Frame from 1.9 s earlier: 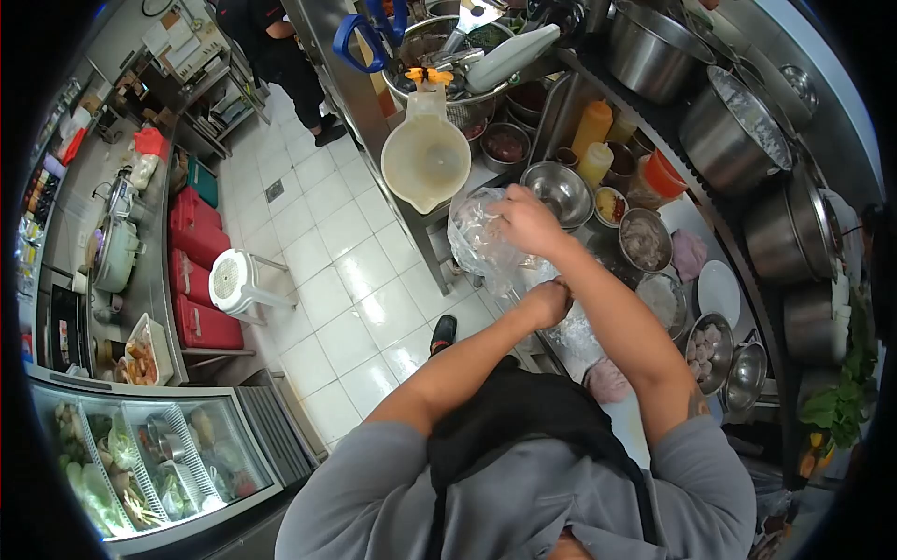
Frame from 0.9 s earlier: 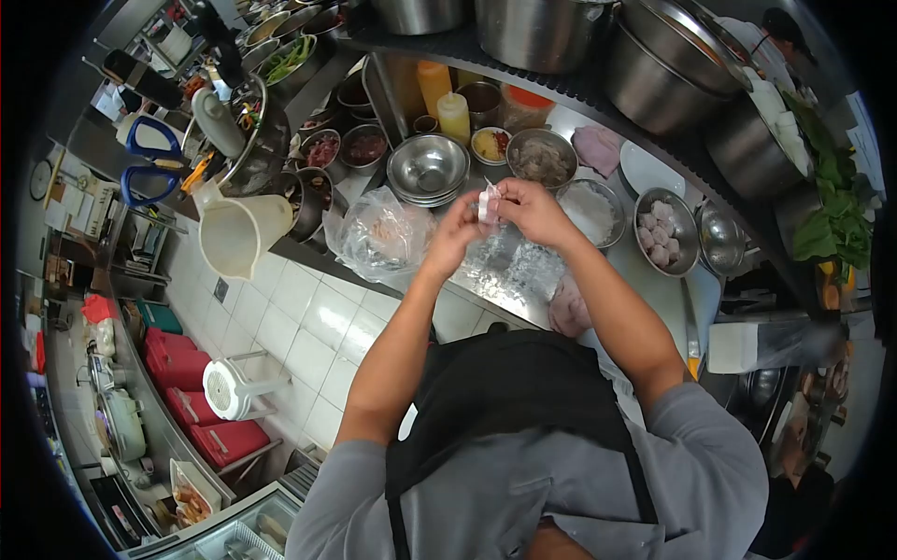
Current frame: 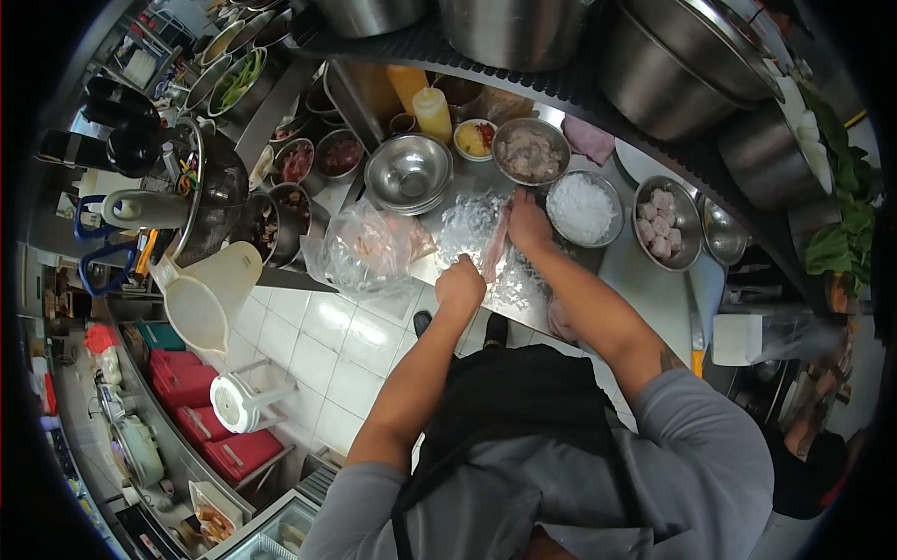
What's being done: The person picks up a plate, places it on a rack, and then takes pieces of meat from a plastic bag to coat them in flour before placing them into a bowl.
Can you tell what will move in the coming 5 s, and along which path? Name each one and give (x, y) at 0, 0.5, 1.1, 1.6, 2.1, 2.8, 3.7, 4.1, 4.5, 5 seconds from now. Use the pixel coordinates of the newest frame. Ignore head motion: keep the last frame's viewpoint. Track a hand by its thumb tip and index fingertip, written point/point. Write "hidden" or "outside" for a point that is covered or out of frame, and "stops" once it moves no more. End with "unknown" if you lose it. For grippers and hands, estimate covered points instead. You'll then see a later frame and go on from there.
clear plastic bag of meat: (367, 249) (367, 249) (367, 249) (367, 249) (367, 249) (367, 249) (364, 239) (375, 249) (386, 274) (383, 275)
left hand: (476, 278)/(467, 268) (482, 295)/(491, 273) (481, 304)/(486, 279) (480, 304)/(485, 278) (479, 308)/(483, 288) (458, 301)/(459, 279) (366, 264)/(359, 252) (353, 269)/(352, 259) (358, 265)/(350, 257) (349, 272)/(327, 262)
right hand: (509, 208)/(513, 201) (518, 258)/(512, 244) (520, 248)/(505, 225) (526, 264)/(511, 248) (519, 279)/(504, 266) (512, 278)/(502, 269) (391, 276)/(383, 270) (392, 248)/(402, 245) (390, 252)/(395, 246) (380, 250)/(384, 244)

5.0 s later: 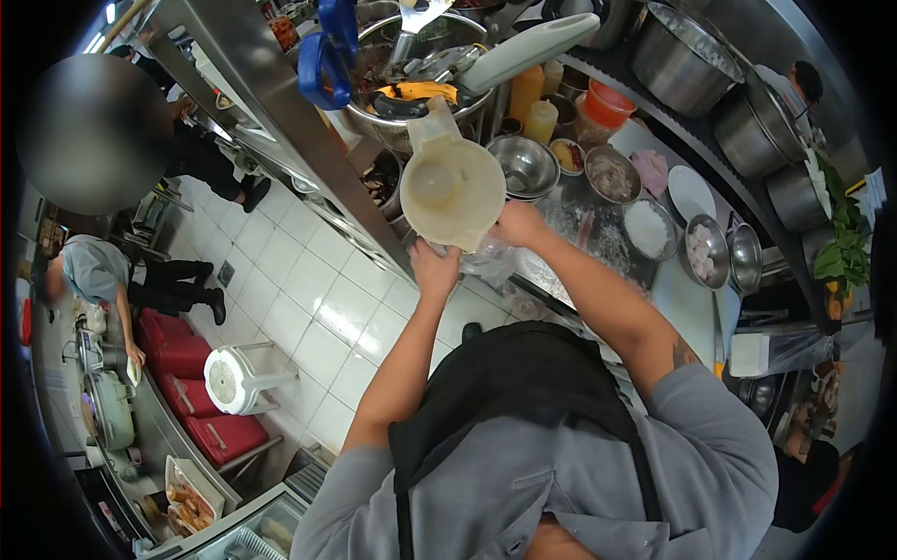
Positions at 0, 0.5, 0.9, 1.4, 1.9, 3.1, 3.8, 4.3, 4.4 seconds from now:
clear plastic bag of meat: (485, 255) (493, 249) (486, 241) (482, 236) (478, 238) (466, 236) (486, 240) (475, 238) (479, 237)
left hand: (455, 244)/(426, 231) (489, 216)/(483, 203) (475, 205)/(476, 205) (466, 173)/(469, 183) (457, 172)/(459, 179) (472, 235)/(476, 228) (465, 243)/(467, 239) (456, 196)/(459, 191) (475, 192)/(475, 184)
right hand: (494, 228)/(495, 224) (491, 206)/(495, 212) (495, 204)/(493, 205) (490, 205)/(490, 201) (491, 227)/(486, 228) (483, 231)/(482, 225) (509, 205)/(512, 206) (496, 232)/(492, 228) (497, 220)/(491, 208)

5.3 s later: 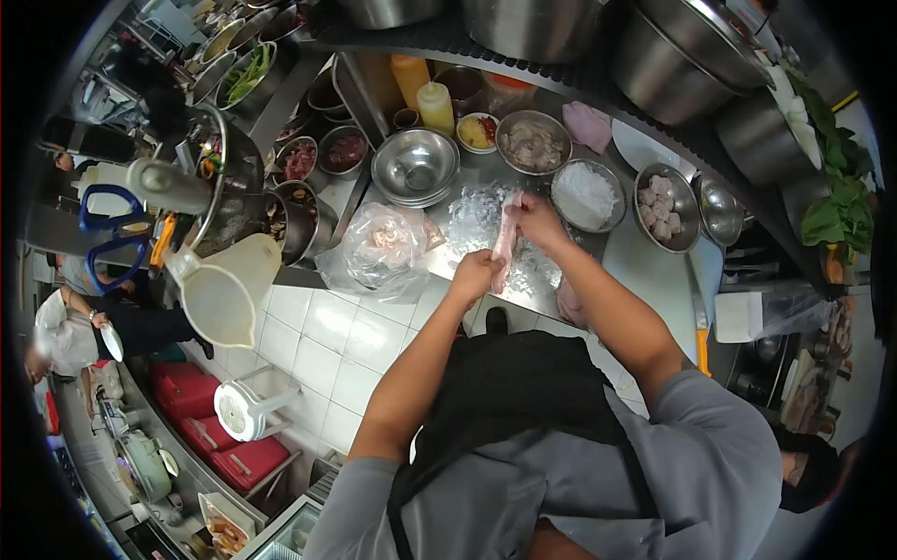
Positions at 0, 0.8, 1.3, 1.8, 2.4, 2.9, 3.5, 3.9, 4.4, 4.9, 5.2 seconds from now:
left hand: (504, 260)/(504, 268) (500, 263)/(486, 269) (488, 287)/(496, 268) (490, 295)/(499, 274) (489, 295)/(497, 273) (491, 293)/(497, 270) (484, 300)/(489, 276) (484, 302)/(488, 277) (499, 278)/(505, 255) (504, 273)/(504, 248) (500, 283)/(499, 261)
right hand: (507, 208)/(505, 209) (513, 196)/(508, 191) (523, 238)/(510, 218) (522, 223)/(512, 201) (529, 258)/(517, 244) (529, 229)/(516, 206) (529, 248)/(524, 245) (515, 239)/(514, 238) (516, 229)/(513, 229) (512, 229)/(511, 225) (516, 224)/(507, 223)

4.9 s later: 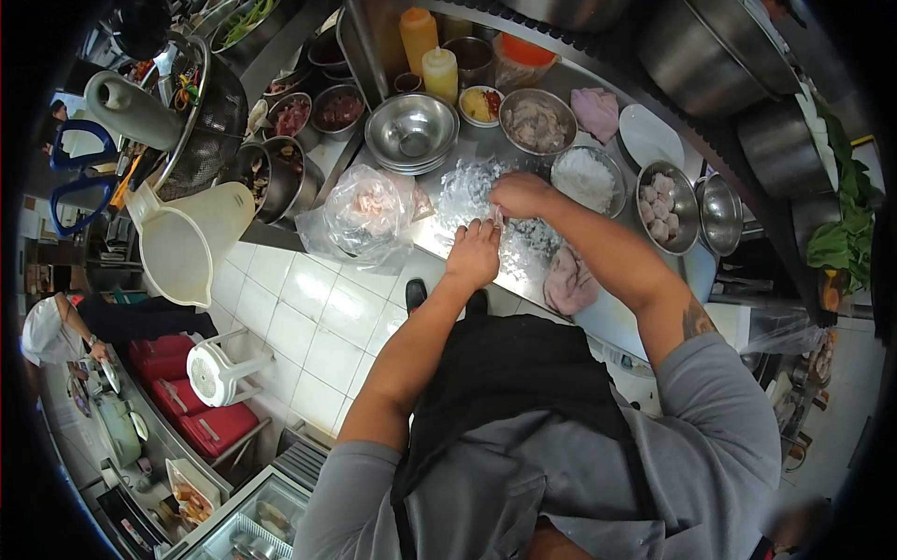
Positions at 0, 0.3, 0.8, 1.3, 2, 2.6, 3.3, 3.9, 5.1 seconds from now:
left hand: (492, 252)/(495, 226) (487, 263)/(489, 239) (482, 270)/(486, 245) (487, 267)/(491, 242) (461, 277)/(460, 253) (436, 290)/(433, 270) (427, 293)/(424, 276) unknown
right hand: (505, 207)/(504, 203) (510, 203)/(501, 201) (503, 217)/(501, 214) (517, 220)/(506, 212) (575, 177)/(570, 163) (591, 167)/(596, 167) (508, 189)/(503, 185) (495, 221)/(502, 194) (577, 204)/(583, 202)

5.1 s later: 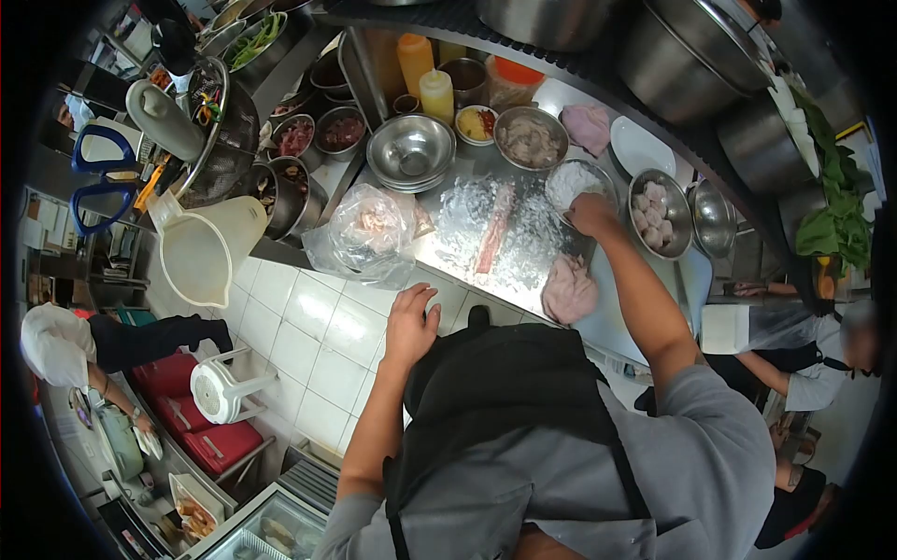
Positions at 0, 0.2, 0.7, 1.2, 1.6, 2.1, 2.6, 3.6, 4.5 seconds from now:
right hand: (572, 216)/(577, 214) (569, 218)/(574, 215) (532, 215)/(532, 212) (515, 244)/(499, 223) (519, 249)/(499, 219) (575, 220)/(579, 217) (504, 231)/(502, 227) (573, 222)/(578, 221) (490, 271)/(487, 260)

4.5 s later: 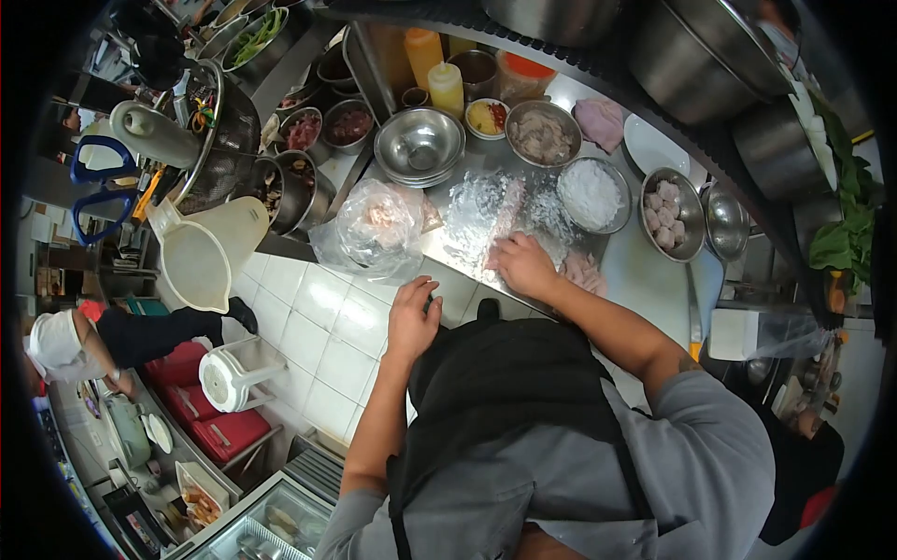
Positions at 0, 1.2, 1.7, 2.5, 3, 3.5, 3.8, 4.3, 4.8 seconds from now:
small pale piece of raw meat: hidden hidden hidden (549, 139) (580, 131) (584, 201) (604, 191) (576, 193) (585, 193)
left hand: (438, 300)/(435, 286) (446, 305)/(444, 289) (446, 309)/(444, 293) (526, 211)/(527, 194) (507, 221)/(507, 207) (575, 207)/(574, 195) (589, 210)/(584, 211) (575, 180)/(578, 170) (540, 188)/(535, 179)
right hand: (498, 268)/(495, 258) (529, 241)/(529, 236) (498, 259)/(498, 254) (556, 146)/(557, 140) (580, 136)/(586, 124) (606, 210)/(601, 206) (612, 206)/(606, 199) (582, 209)/(585, 203) (588, 202)/(584, 198)

